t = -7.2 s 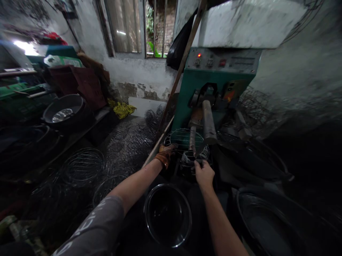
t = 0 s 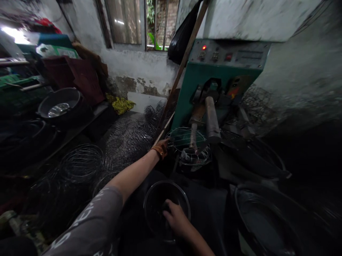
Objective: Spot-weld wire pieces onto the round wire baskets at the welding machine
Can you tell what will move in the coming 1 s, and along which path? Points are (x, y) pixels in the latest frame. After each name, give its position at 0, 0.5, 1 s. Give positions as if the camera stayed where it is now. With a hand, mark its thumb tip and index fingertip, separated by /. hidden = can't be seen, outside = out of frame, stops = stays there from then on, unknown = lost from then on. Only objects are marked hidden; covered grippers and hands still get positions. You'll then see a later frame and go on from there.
bunch of short wire pieces: (166, 208) (169, 221) (194, 166)
right hand: (162, 215)/(159, 209) (165, 223)/(165, 222) (188, 162)/(189, 165)

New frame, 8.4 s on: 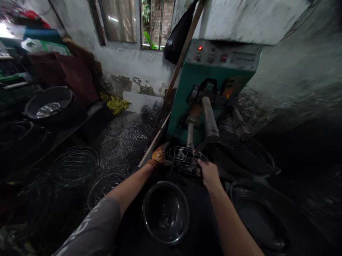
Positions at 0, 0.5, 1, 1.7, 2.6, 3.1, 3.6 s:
bunch of short wire pieces: (202, 161) (203, 162) (207, 165) (210, 170) (217, 173) (220, 174) (196, 159)
left hand: (173, 163)/(169, 145) (175, 162)/(173, 147) (173, 162)/(171, 150) (176, 163)/(176, 150) (179, 162)/(178, 147) (175, 165)/(171, 147) (172, 160)/(170, 149)
right hand: (195, 157)/(197, 160) (196, 158)/(197, 159) (199, 158)/(203, 161) (206, 163)/(210, 168) unknown

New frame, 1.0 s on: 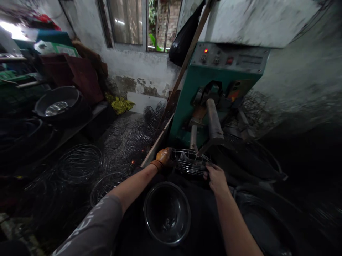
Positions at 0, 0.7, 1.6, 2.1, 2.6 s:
bunch of short wire pieces: (209, 167) (213, 173) (220, 176) (223, 177) (198, 161)
left hand: (175, 163)/(173, 151) (179, 164)/(178, 152) (182, 164)/(180, 148) (177, 167)/(173, 148) (174, 161)/(172, 151)
right hand: (202, 160)/(206, 164) (209, 166)/(213, 170) unknown

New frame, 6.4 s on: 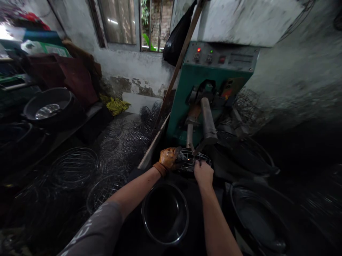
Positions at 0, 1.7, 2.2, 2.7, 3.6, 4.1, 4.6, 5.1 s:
bunch of short wire pieces: (200, 163) (210, 169) (197, 164) (185, 158) (203, 163) (203, 162) (203, 161) (208, 163)
left hand: (181, 165)/(180, 148) (179, 164)/(177, 148) (183, 164)/(181, 146) (173, 163)/(170, 152) (183, 164)/(180, 150) stops
right hand: (197, 161)/(196, 164) (205, 161)/(207, 169) unknown

